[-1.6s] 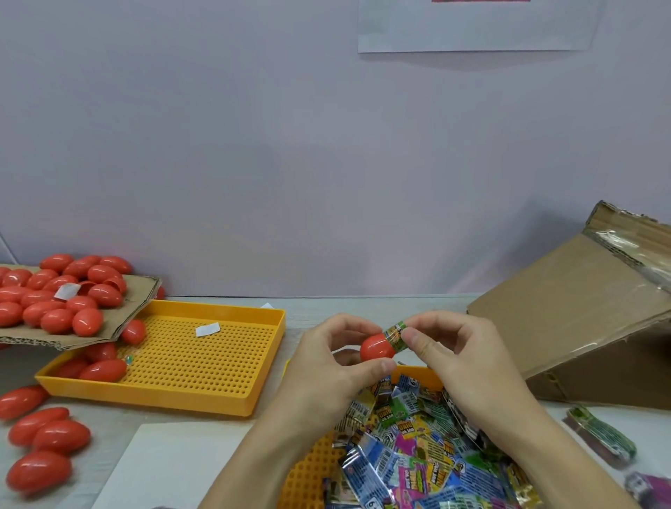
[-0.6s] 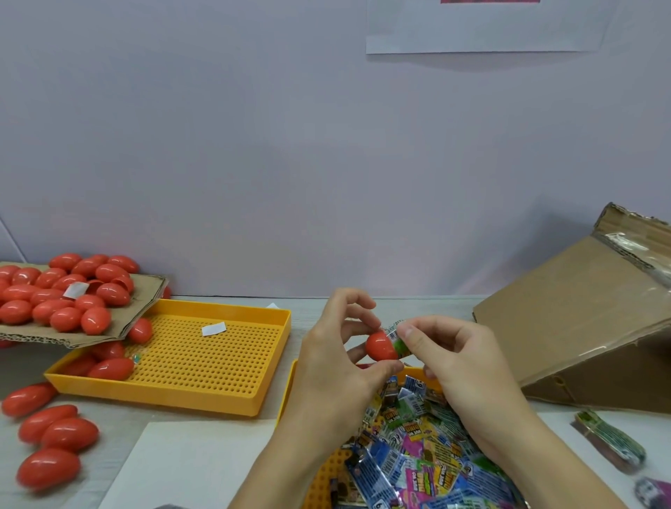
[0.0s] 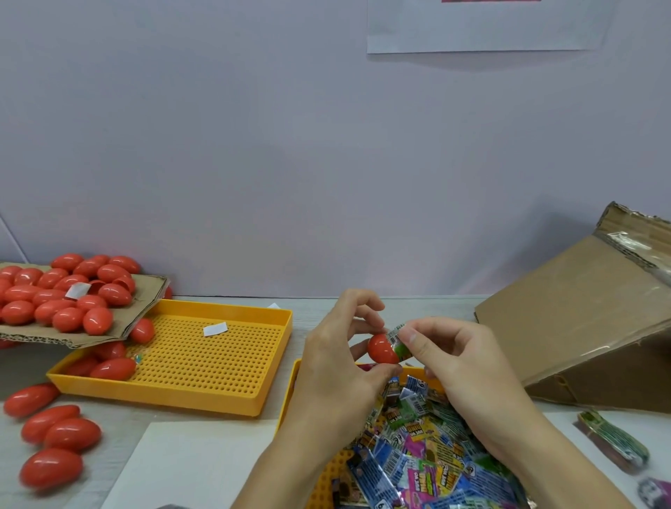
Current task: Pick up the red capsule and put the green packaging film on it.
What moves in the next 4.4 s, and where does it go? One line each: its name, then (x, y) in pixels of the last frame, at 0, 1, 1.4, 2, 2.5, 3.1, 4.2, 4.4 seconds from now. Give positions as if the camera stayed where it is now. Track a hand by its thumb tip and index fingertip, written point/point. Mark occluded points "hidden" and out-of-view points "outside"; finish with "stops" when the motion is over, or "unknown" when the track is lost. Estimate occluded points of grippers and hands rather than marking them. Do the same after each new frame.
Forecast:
red capsule: (385, 347) (390, 342) (379, 349) (380, 343) (376, 337) (390, 341) (377, 331) (388, 334)
green packaging film: (399, 342) (401, 332) (389, 341) (391, 336) (389, 329) (409, 338) (387, 321) (396, 324)
left hand: (399, 362)/(392, 308) (380, 346)/(396, 319) (409, 351)/(406, 344) (398, 337)/(402, 328) (394, 332)/(389, 320) (407, 343)/(400, 324) (392, 327)/(391, 320) (407, 330)/(397, 323)
right hand: (398, 326)/(390, 328) (371, 349)/(385, 332) (366, 382)/(368, 316) (371, 363)/(376, 307) (386, 349)/(393, 311) (412, 319)/(404, 328) (368, 361)/(383, 321) (379, 349)/(395, 319)

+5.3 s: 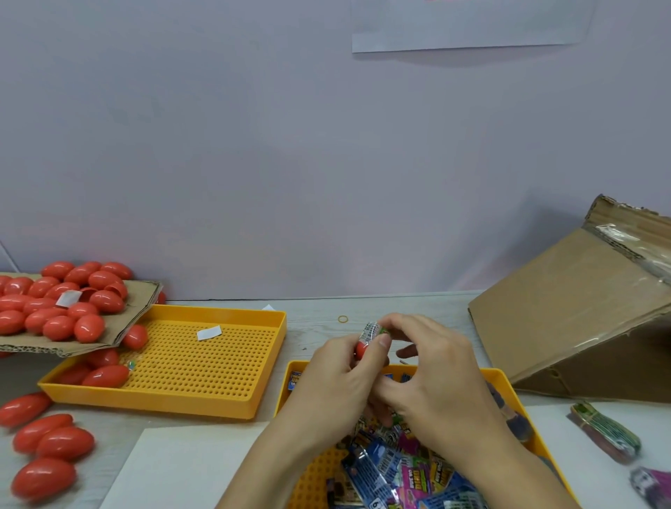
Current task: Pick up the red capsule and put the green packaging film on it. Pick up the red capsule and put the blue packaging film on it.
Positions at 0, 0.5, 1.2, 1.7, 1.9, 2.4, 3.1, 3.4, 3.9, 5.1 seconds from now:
red capsule: (368, 346) (381, 332) (380, 340) (373, 326) (367, 324) (491, 255) hidden hidden hidden hidden
green packaging film: (372, 335) (378, 334) (381, 336) (373, 322) (369, 324) (487, 249) hidden hidden hidden hidden
red capsule: (106, 301) (106, 301) (106, 301) (106, 301) (106, 301) (106, 301) (106, 301) (99, 288) hidden (332, 353)
left hand: (387, 333)/(381, 369) (396, 333)/(391, 371) (364, 318)/(394, 339) (361, 316)/(391, 323) (365, 315)/(371, 318) (333, 304)/(347, 313) (228, 295)/(226, 302) (142, 284)/(116, 274) (186, 259)/(191, 276) (343, 320)/(361, 338)
right hand: (365, 365)/(365, 338) (370, 359)/(374, 341) (365, 359)/(364, 315) (355, 354)/(375, 282) (347, 356)/(363, 322) (505, 243)/(472, 261) (383, 375)/(361, 372) (383, 375)/(366, 377) (396, 370)/(376, 371) (365, 392)/(352, 398)

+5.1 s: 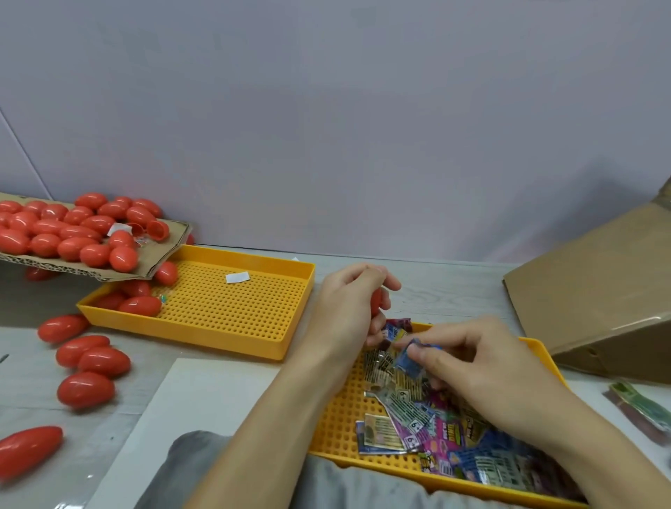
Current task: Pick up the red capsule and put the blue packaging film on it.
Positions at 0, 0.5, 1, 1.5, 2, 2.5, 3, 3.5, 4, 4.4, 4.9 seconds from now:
red capsule: (375, 300) (393, 311) (379, 296) (390, 300) (391, 302) (398, 298) (387, 299) (409, 302) (431, 295) (430, 288) (447, 297)
blue packaging film: (413, 357) (435, 321) (417, 292) (426, 294) (432, 290) (439, 300) (452, 286) (453, 284) (444, 286) (439, 291) (450, 299)
left hand: (381, 273)/(402, 290) (435, 311)/(423, 333) (425, 283)/(423, 308) (437, 291)/(434, 309) (424, 300)/(449, 283) (439, 287)/(449, 305) (384, 272)/(403, 278) (400, 291)/(426, 289) (446, 303)/(433, 282) (441, 303)/(425, 274) (442, 291)/(431, 271)
right hand: (402, 344)/(389, 348) (438, 297)/(425, 311) (441, 287)/(423, 316) (444, 289)/(425, 313) (437, 296)/(423, 298) (444, 281)/(426, 312) (458, 279)/(446, 297) (458, 274)/(447, 296) (447, 284)/(446, 300) (444, 287)/(441, 290) (456, 279)/(445, 294)

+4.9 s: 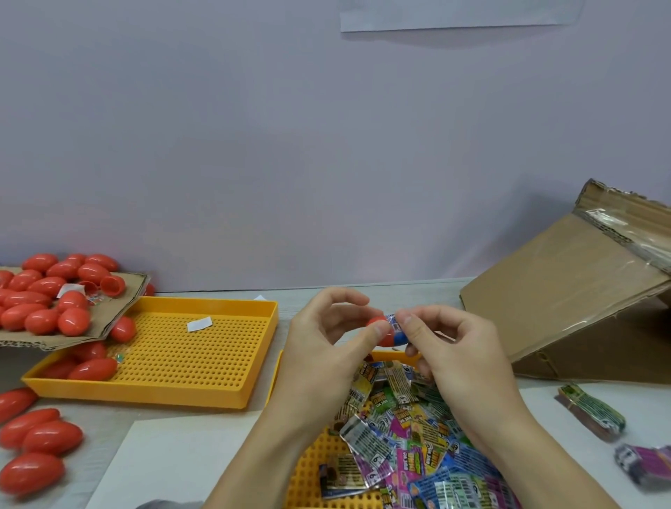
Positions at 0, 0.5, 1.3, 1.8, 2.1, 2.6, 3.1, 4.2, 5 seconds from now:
red capsule: (385, 332) (381, 330) (379, 335) (381, 322) (379, 329) (367, 340) (385, 334) (372, 318) hidden
blue packaging film: (396, 329) (399, 328) (391, 334) (394, 313) (383, 322) (371, 332) (387, 331) (373, 313) hidden
left hand: (388, 322)/(376, 304) (399, 339)/(380, 302) (396, 344)/(397, 318) (403, 329)/(387, 310) (398, 321)/(378, 321) (393, 331)/(400, 352) (379, 314)/(407, 324) (370, 308)/(385, 314) (344, 315)/(356, 325)
right hand: (400, 308)/(393, 323) (401, 305)/(392, 319) (392, 311)/(388, 321) (364, 332)/(391, 303) (366, 345)/(376, 315) (359, 359)/(362, 318) (369, 346)/(373, 301) (359, 343)/(372, 297) (425, 326)/(404, 331)

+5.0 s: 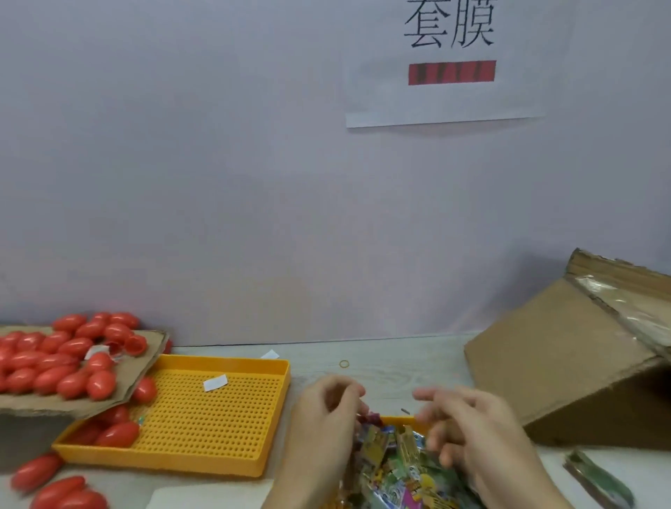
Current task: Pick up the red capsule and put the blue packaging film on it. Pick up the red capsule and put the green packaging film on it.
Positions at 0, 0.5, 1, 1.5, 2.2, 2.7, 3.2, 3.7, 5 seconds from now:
red capsule: hidden hidden (288, 344) (347, 394) (376, 412) (374, 412) (367, 405) (367, 402) (388, 393)
green packaging film: hidden hidden hidden hidden (413, 438) (421, 421) (409, 413) (405, 394) (436, 382)
left hand: (354, 382)/(367, 392) (151, 380)/(161, 370) (297, 338)/(297, 354) (337, 379)/(357, 370) (415, 408)/(411, 427) (425, 412)/(418, 414) (406, 401)/(407, 408) (397, 382)/(404, 400) (384, 374)/(402, 373)
right hand: (431, 395)/(412, 399) (402, 421)/(389, 424) (375, 454)/(371, 470) outside/(380, 503) (411, 424)/(404, 388) (420, 407)/(417, 367) (416, 396)/(410, 379) (405, 401)/(404, 374) (446, 365)/(441, 373)

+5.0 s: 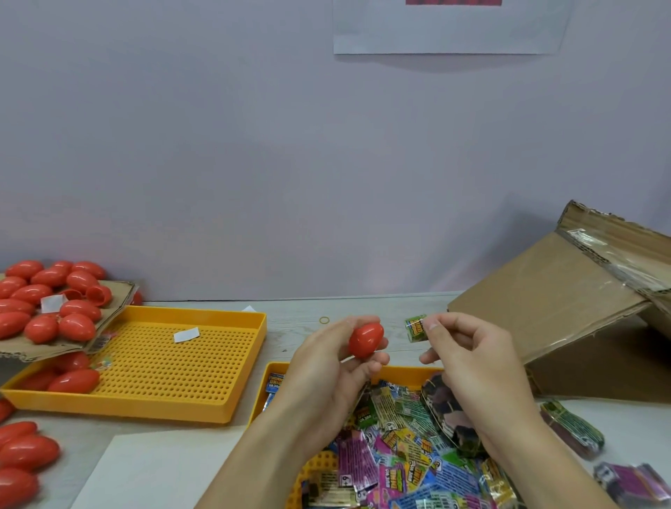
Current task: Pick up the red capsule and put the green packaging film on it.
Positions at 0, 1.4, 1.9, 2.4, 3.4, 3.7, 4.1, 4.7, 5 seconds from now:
red capsule: (366, 340) (389, 349) (387, 353) (369, 336) (387, 338) (381, 342) (381, 340) (368, 331) (503, 230)
green packaging film: (416, 329) (401, 343) (398, 346) (380, 326) (386, 347) (383, 343) (383, 337) (371, 325) (501, 225)
left hand: (362, 321)/(382, 321) (409, 357)/(403, 330) (412, 362)/(405, 334) (396, 337)/(386, 325) (384, 325)/(401, 355) (376, 320)/(399, 346) (377, 321)/(404, 339) (372, 319)/(366, 334) (369, 314)/(374, 325)
right hand: (428, 312)/(422, 319) (402, 324)/(402, 337) (396, 326)/(395, 343) (381, 359)/(384, 322) (370, 357)/(372, 317) (363, 361)/(362, 324) (364, 359)/(370, 316) (352, 345)/(359, 320) (520, 222)/(495, 243)

